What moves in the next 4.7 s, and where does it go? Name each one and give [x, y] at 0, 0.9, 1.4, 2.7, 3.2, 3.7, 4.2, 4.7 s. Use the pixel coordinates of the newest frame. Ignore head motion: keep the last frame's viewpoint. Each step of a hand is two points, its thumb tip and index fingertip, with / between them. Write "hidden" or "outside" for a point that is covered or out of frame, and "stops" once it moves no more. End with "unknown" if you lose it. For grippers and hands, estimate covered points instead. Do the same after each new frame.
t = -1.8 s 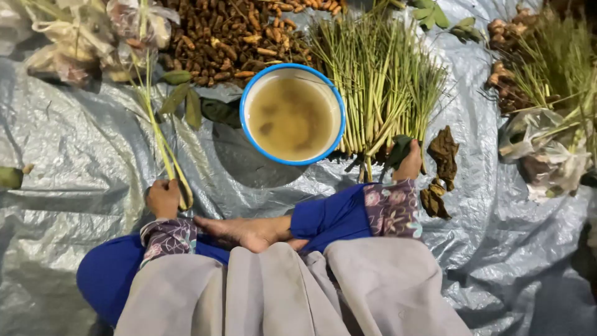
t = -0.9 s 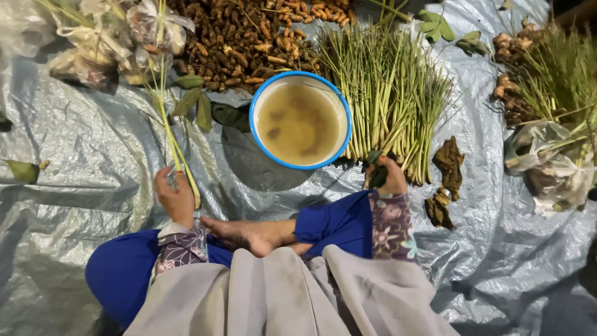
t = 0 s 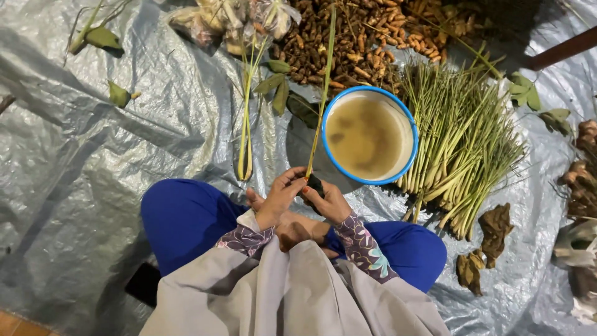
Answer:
dark green cloth: [314, 187] [298, 168] [312, 146] [324, 151] [332, 182] [344, 190] [311, 148] [310, 159]
lemongrass stalk: [325, 98] [325, 90] [323, 105] [269, 91] [227, 95] [268, 93] [321, 90] [297, 114]
left hand: [307, 177]/[309, 169] [299, 175]/[300, 170] [303, 183]/[305, 178] [274, 151]/[276, 151] [243, 139]/[244, 138] [269, 148]/[275, 149] [296, 169]/[302, 170] [287, 156]/[289, 156]
right hand: [302, 190]/[304, 197] [300, 152]/[297, 156] [306, 131]/[298, 138] [312, 151]/[316, 159] [326, 185]/[335, 185] [340, 196]/[349, 193] [301, 141]/[298, 142] [301, 162]/[307, 168]

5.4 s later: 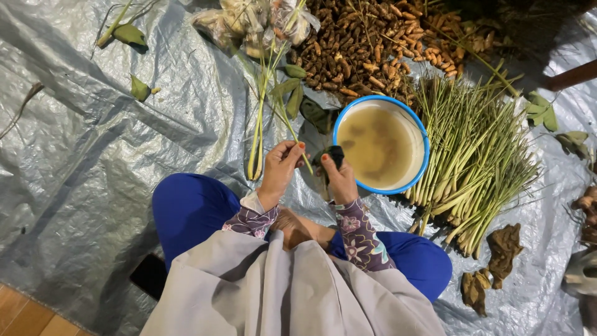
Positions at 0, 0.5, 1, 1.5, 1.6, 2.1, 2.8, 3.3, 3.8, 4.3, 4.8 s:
dark green cloth: [331, 157] [340, 174] [347, 188] [309, 162] [310, 156] [308, 170] [311, 183] [323, 189] [312, 159] [307, 169] [308, 178]
lemongrass stalk: [275, 107] [249, 107] [258, 104] [301, 104] [301, 105] [292, 102] [286, 106] [274, 104] [309, 108] [293, 104] [287, 104]
thin dry brown lemongrass sheath: hidden [310, 164] [314, 165] [328, 177] [331, 179] [348, 193] stops
left hand: [303, 144]/[304, 147] [268, 128]/[269, 130] [274, 127]/[275, 129] [309, 134]/[309, 136] [310, 134]/[309, 135] [305, 126]/[304, 128] [300, 123]/[298, 124] [284, 116]/[284, 119] [316, 137]/[312, 138] [307, 125]/[304, 129] [299, 118]/[295, 122]
right hand: [322, 156]/[321, 165] [334, 172]/[345, 177] [340, 192]/[351, 186] [307, 146]/[300, 155] [307, 151]/[305, 162] [306, 166]/[307, 179] [306, 181]/[307, 196] [321, 182]/[319, 189] [317, 144]/[310, 152] [309, 158]/[306, 172] [311, 170]/[308, 182]

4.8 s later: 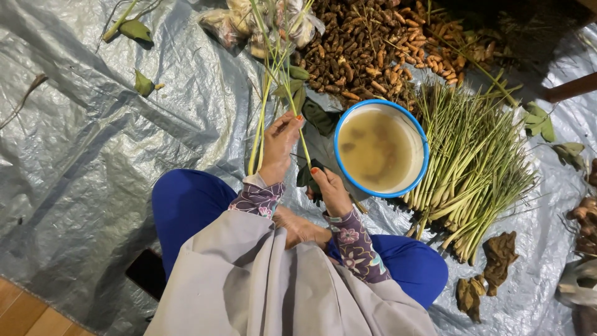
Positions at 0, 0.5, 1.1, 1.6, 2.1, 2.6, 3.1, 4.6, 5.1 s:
dark green cloth: [310, 176] [311, 183] [313, 184] [330, 154] [332, 155] [351, 143] [373, 128] [444, 111] [346, 162]
lemongrass stalk: [291, 103] [295, 105] [310, 93] [346, 96] [351, 106] [359, 126] [363, 138] [363, 146] [336, 94]
left hand: [302, 117]/[298, 121] [302, 122]/[302, 123] [314, 148]/[316, 145] [325, 173]/[326, 172] [320, 186]/[321, 184] [314, 199]/[313, 196] [306, 204]/[307, 199] [289, 199]/[296, 195] [311, 180]/[321, 177]
right hand: [312, 169]/[309, 181] [312, 181]/[310, 183] [316, 182]/[314, 187] [327, 159]/[324, 154] [330, 149]/[326, 152] [349, 137]/[343, 137] [370, 123]/[362, 125] [451, 97]/[458, 103] [363, 149]/[353, 142]

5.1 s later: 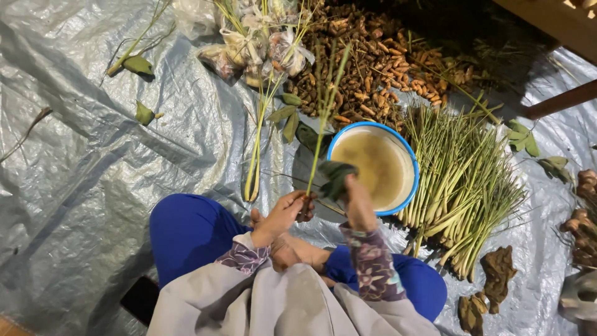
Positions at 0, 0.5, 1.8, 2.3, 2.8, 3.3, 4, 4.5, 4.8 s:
dark green cloth: [337, 179] [328, 176] [361, 154] [387, 140] [399, 133] [409, 126] [454, 129] [327, 186] [330, 179]
lemongrass stalk: [326, 117] [343, 127] [357, 159] [363, 167] [365, 166] [366, 165] [345, 171] [345, 122] [350, 136]
left hand: [305, 198]/[315, 195] [312, 202]/[319, 207] [305, 224]/[310, 230] [302, 227]/[307, 232] [301, 228]/[304, 232] [299, 229]/[304, 233] [301, 222]/[306, 226] [318, 196]/[321, 204] [316, 206]/[311, 216]
right hand: [352, 167]/[343, 160] [324, 174]/[321, 175] [362, 149]/[362, 147] [388, 137]/[388, 134] [401, 128]/[400, 124] [413, 119]/[410, 116] [464, 127]/[466, 119] [317, 189]/[310, 201] [328, 179]/[325, 178]

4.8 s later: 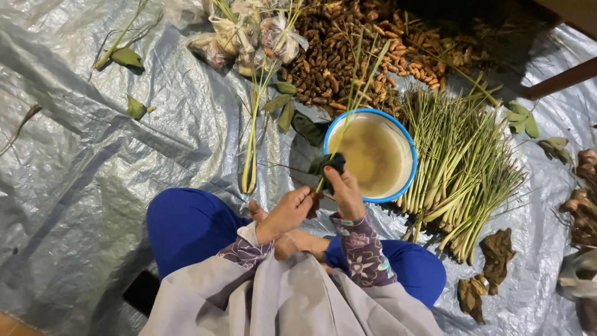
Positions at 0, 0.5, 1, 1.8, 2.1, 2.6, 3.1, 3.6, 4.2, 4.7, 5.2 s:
dark green cloth: [327, 168] [356, 144] [370, 126] [455, 115] [327, 157] [316, 155] [305, 163] [317, 172] [333, 171] [355, 161] [312, 163]
lemongrass stalk: [346, 124] [353, 144] [354, 150] [315, 129] [322, 99] [319, 116] [286, 116] [267, 119] [258, 122] [261, 134] [294, 166]
left hand: [313, 196]/[309, 207] [311, 215]/[313, 224] [307, 222]/[308, 229] [294, 203]/[300, 207] [305, 180]/[311, 179] [295, 162]/[298, 155] [306, 129]/[307, 137] [280, 121]/[284, 127] [273, 124]/[278, 127] [264, 130]/[269, 130] [291, 158]/[294, 154]
right hand: [325, 169]/[321, 168] [356, 140]/[354, 142] [368, 122]/[368, 121] [463, 117]/[466, 108] [325, 152]/[326, 164] [316, 149]/[314, 155] [305, 159]/[305, 170] [314, 170]/[315, 177] [330, 173]/[331, 176] [362, 154]/[355, 157] [313, 161]/[308, 154]

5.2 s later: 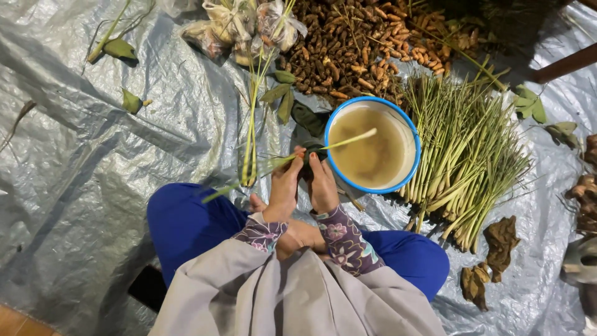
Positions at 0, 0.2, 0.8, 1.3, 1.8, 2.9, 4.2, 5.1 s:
dark green cloth: [312, 154] [314, 158] [341, 152] [354, 150] [362, 154] [355, 161] [310, 167] [348, 157]
lemongrass stalk: [294, 157] [296, 162] [288, 169] [288, 172] [266, 158] [268, 156] [287, 162] [280, 167]
left hand: [290, 150]/[293, 145] [297, 158]/[299, 153] [292, 168]/[295, 164] [291, 172]/[296, 166] [267, 159]/[272, 156] [265, 152]/[269, 155] [299, 161]/[304, 157] [290, 165]/[295, 161]
right hand: [313, 152]/[307, 145] [317, 149]/[312, 148] [346, 142]/[340, 141] [362, 140]/[356, 139] [365, 145]/[364, 144] [368, 151]/[348, 149] [339, 162]/[320, 150] [357, 151]/[351, 145]

